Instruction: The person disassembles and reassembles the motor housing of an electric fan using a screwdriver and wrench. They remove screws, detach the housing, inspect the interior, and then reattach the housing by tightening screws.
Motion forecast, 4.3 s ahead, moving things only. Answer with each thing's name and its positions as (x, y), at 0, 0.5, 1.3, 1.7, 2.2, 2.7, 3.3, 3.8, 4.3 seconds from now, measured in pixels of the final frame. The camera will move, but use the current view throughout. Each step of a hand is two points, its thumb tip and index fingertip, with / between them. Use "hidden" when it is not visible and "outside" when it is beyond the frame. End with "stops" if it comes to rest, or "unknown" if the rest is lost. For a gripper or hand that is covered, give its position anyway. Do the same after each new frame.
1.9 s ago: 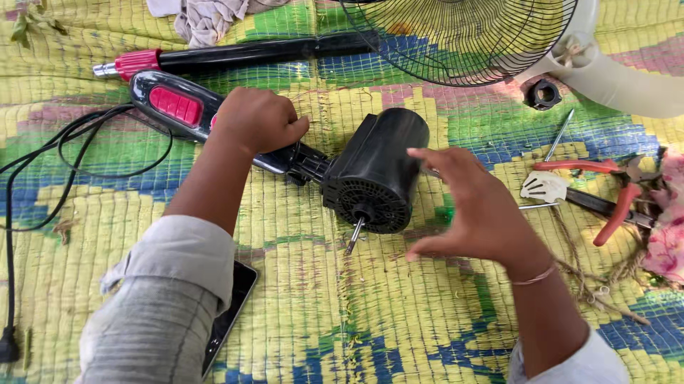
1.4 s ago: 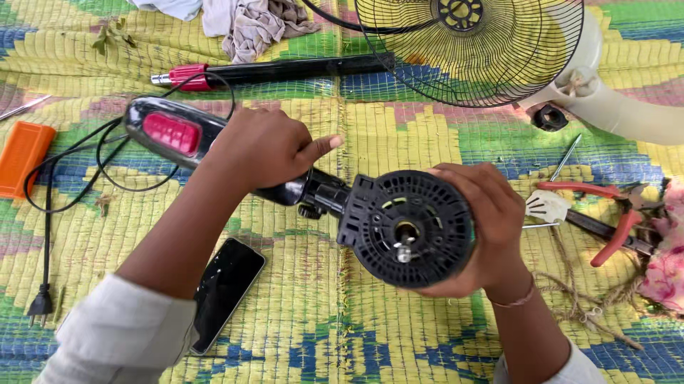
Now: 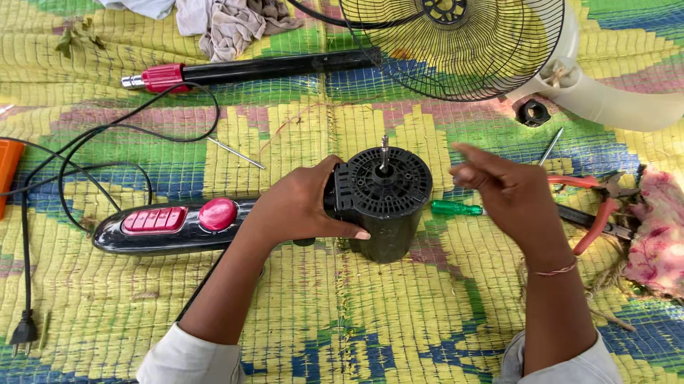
black fan motor housing with control column: (379, 205) (381, 203) (374, 204) (378, 194) (385, 193) (404, 202) (411, 250) (408, 258) (418, 260)
thin flat metal screwdriver blade: hidden (453, 185) (415, 197) (411, 173) (426, 170) (476, 198) (434, 212) (437, 224) (455, 223)
left hand: (362, 242)/(348, 175) (361, 238)/(348, 166) (371, 202)/(355, 146) (385, 192)/(361, 145) (394, 206)/(361, 147) (413, 233)/(380, 153) (409, 308)/(398, 201) (398, 308)/(401, 209) (416, 316)/(415, 211)
right hand: (465, 173)/(457, 145) (457, 192)/(445, 186) (416, 208)/(426, 204) (414, 182)/(431, 189) (431, 170)/(465, 166) (479, 212)/(471, 202) (442, 210)/(431, 213) (444, 223)/(433, 224) (462, 219)/(468, 222)

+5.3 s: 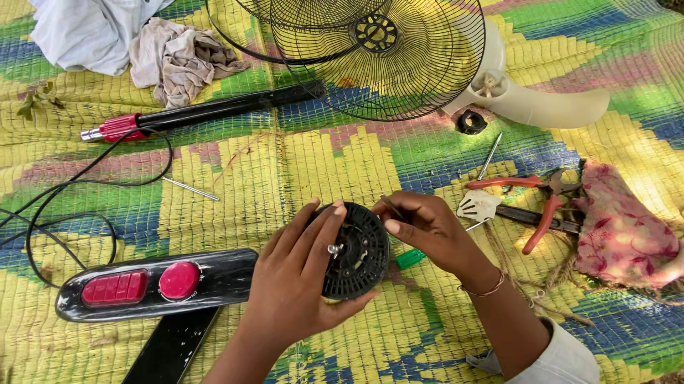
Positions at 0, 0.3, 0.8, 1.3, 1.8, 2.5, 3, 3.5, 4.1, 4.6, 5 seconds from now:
black fan motor housing with control column: (347, 254) (344, 239) (343, 234) (346, 225) (342, 218) (339, 220) (347, 215) (326, 224) (320, 222) (326, 223) (351, 227)
thin flat metal screwdriver blade: (391, 207) (391, 213) (391, 217) (384, 233) hidden hidden hidden (362, 212) (349, 210) (360, 217) (388, 226)
left hand: (371, 293)/(338, 213) (374, 279)/(322, 204) (370, 272)/(334, 207) (381, 258)/(346, 184) (358, 258)/(349, 194) (349, 261)/(324, 122) (370, 247)/(341, 154) (340, 232)/(323, 154) (328, 187)/(316, 174) (336, 195)/(319, 187) (365, 227)/(342, 201)
right hand: (390, 225)/(377, 218) (383, 234)/(370, 204) (378, 244)/(382, 215) (384, 254)/(390, 237) (341, 276)/(348, 197) (336, 278)/(352, 197) (355, 276)/(357, 228) (377, 225)/(379, 230) (350, 224)/(351, 240) (363, 224)/(365, 245) (401, 236)/(418, 246)

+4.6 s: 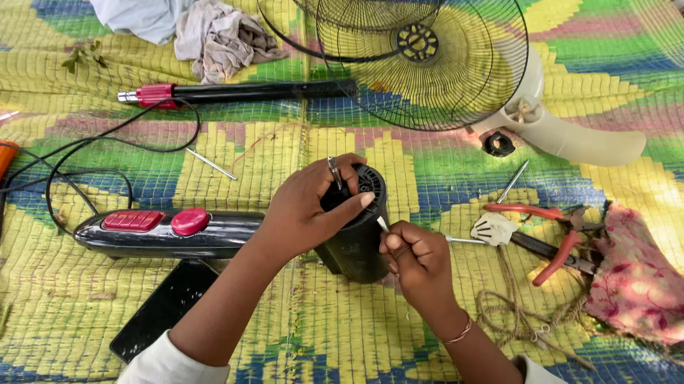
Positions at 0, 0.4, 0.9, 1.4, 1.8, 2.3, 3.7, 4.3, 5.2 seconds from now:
black fan motor housing with control column: (353, 226) (377, 233) (378, 254) (370, 290) (375, 296) (368, 289) (360, 312) (348, 239) (348, 242)
thin flat metal screwdriver blade: (385, 227) (413, 240) (410, 227) (397, 257) (399, 254) (390, 254) (389, 281) (363, 289) (379, 267)
left hand: (367, 200)/(351, 190) (391, 236)/(371, 208) (393, 295)/(381, 215) (384, 331)/(375, 245) (383, 341)/(376, 246) (381, 336)/(353, 246) (369, 345)/(356, 259) (363, 323)/(363, 279) (352, 309)/(342, 287)
right hand: (387, 234)/(386, 256) (425, 251)/(440, 264) (414, 230)/(419, 239) (399, 254)/(400, 257) (414, 253)/(416, 247) (397, 242)/(408, 250) (392, 305)/(414, 291) (365, 305)/(375, 299) (388, 265)/(377, 255)

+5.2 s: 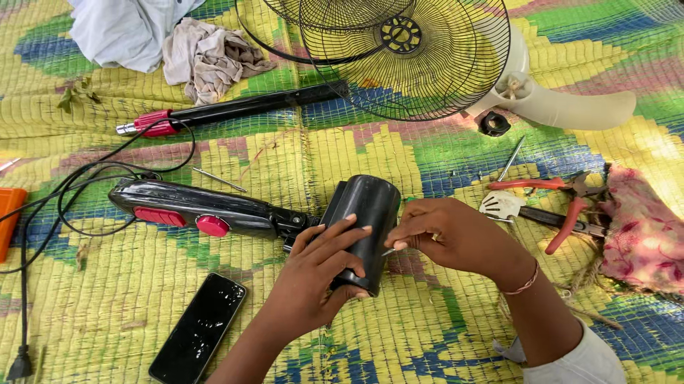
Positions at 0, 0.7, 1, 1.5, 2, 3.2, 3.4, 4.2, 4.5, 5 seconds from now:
black fan motor housing with control column: (359, 229) (361, 224) (357, 224) (355, 227) (357, 232) (361, 220) (361, 214) (388, 205) (391, 188) (390, 168)
thin flat metal screwdriver blade: (392, 251) (379, 259) (381, 252) (372, 265) (366, 285) (397, 228) (402, 237) (434, 238) (431, 217) (435, 215)
left hand: (370, 295)/(358, 274) (362, 283)/(353, 266) (361, 282)/(351, 266) (371, 304)/(362, 250) (367, 311)/(355, 254) (361, 271)/(362, 238) (370, 240)/(371, 203) (398, 238)/(393, 197) (409, 221)/(397, 184) (409, 217)/(397, 192)
right hand: (401, 249)/(389, 240) (394, 255)/(384, 250) (385, 256)/(385, 241) (382, 265)/(389, 258) (378, 286)/(383, 280) (390, 240)/(391, 251) (384, 260)/(384, 255) (389, 252)/(412, 247) (391, 240)/(415, 234) (398, 221)/(417, 215)

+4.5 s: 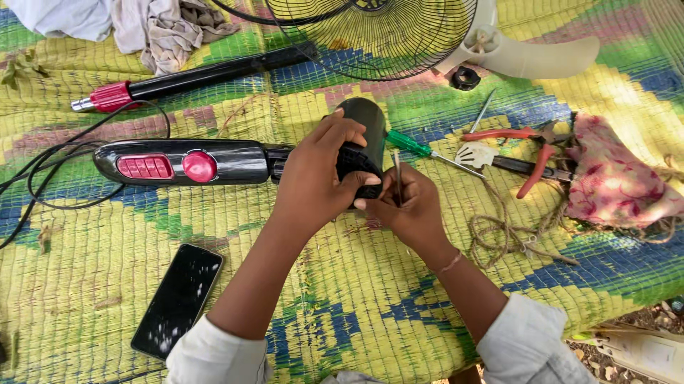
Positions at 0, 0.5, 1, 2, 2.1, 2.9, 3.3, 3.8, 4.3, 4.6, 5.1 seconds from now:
black fan motor housing with control column: (355, 149) (352, 130) (356, 133) (293, 85) (294, 81) (293, 74) (295, 78) (302, 82) (298, 80) (297, 84) (305, 94)
thin flat metal screwdriver blade: (398, 177) (402, 176) (389, 163) (321, 96) (322, 112) (368, 45) (352, 53) (333, 77) (328, 67) (325, 77) (329, 83)
left hand: (375, 180)/(359, 142) (374, 175)/(359, 149) (373, 153)/(351, 128) (323, 31)/(315, 37) (321, 29)/(316, 32) (320, 20)/(317, 23) (322, 27)/(316, 31) (333, 31)/(330, 33) (329, 26)/(324, 31) (330, 31)/(324, 36) (331, 37)/(328, 46)
right hand: (361, 204)/(384, 195) (367, 185)/(385, 177) (368, 180)/(377, 158) (335, 90)/(331, 103) (335, 86)/(331, 100) (372, 62)/(371, 45) (377, 59)/(377, 54) (346, 83)/(336, 90) (331, 73)/(331, 86) (326, 80)/(327, 86) (341, 88)/(342, 94)

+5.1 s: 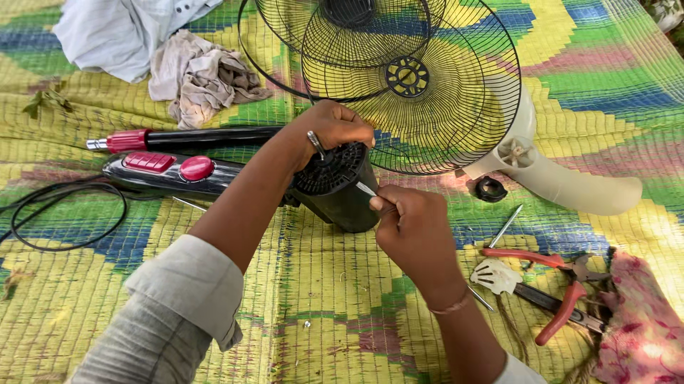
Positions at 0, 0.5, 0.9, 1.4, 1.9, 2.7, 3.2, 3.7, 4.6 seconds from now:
black fan motor housing with control column: (337, 187) (337, 190) (338, 198) (344, 205) (334, 214) (338, 238) (346, 229) (353, 228) (344, 215)
thin flat metal screwdriver blade: (368, 191) (384, 165) (373, 176) (359, 190) (345, 205) hidden hidden (344, 232) hidden
left hand: (375, 138)/(369, 144) (367, 155)/(364, 157) (363, 152)/(366, 164) (334, 224)/(349, 198) (277, 270)/(288, 229) (290, 272)/(296, 242) (306, 273)/(296, 245) (283, 262)/(296, 251) (283, 256)/(293, 235)
right hand: (380, 199)/(379, 204) (390, 178)/(381, 180) (333, 236)/(371, 180) (358, 228)/(362, 196) (360, 206)/(357, 208) (315, 206)/(339, 201) (307, 231)/(331, 232) (302, 255)/(323, 262) (306, 252)/(323, 250)

